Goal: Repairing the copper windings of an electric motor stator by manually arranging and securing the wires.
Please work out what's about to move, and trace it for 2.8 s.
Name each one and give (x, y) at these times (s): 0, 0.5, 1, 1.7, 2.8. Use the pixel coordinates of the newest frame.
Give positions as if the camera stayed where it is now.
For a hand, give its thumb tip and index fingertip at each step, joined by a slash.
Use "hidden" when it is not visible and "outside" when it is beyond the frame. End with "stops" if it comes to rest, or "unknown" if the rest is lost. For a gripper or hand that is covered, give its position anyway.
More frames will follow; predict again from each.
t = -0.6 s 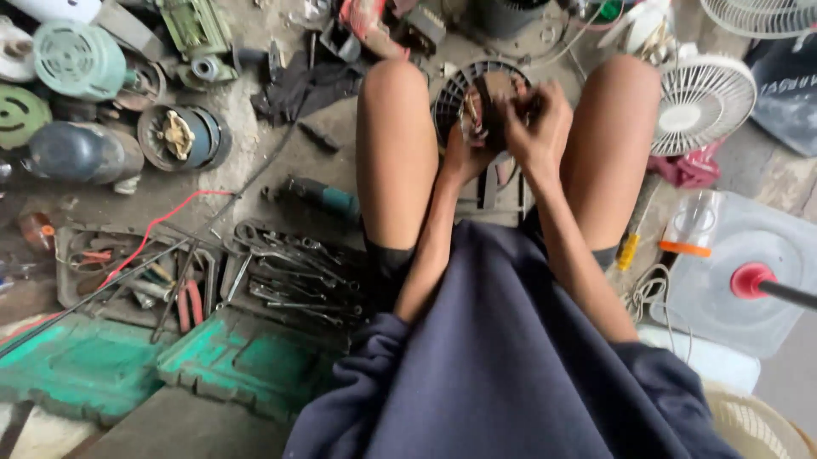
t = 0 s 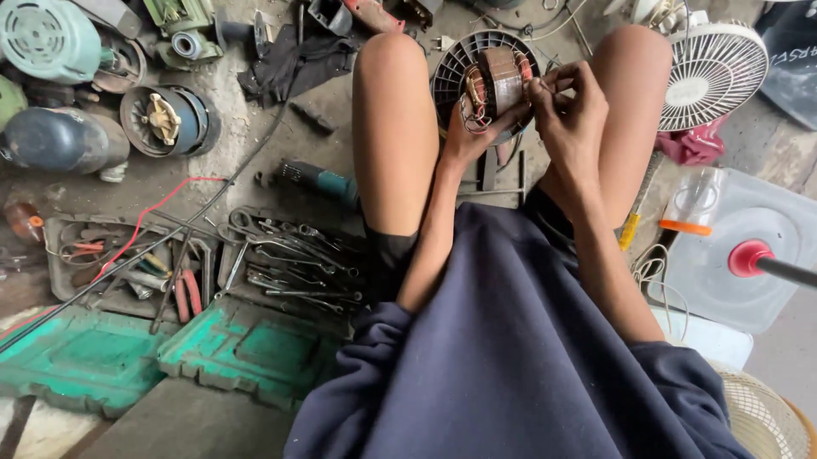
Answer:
motor stator with copper windings: (495, 84) (494, 78) (494, 83) (487, 65) (496, 112)
left hand: (523, 113)/(517, 82) (507, 86)/(506, 68) (507, 108)/(501, 86) (472, 56)/(477, 81) (513, 139)/(515, 133)
right hand: (532, 83)/(549, 84) (543, 81)/(546, 86) (512, 58)/(542, 65) (556, 58)/(574, 73) (514, 73)/(541, 83)

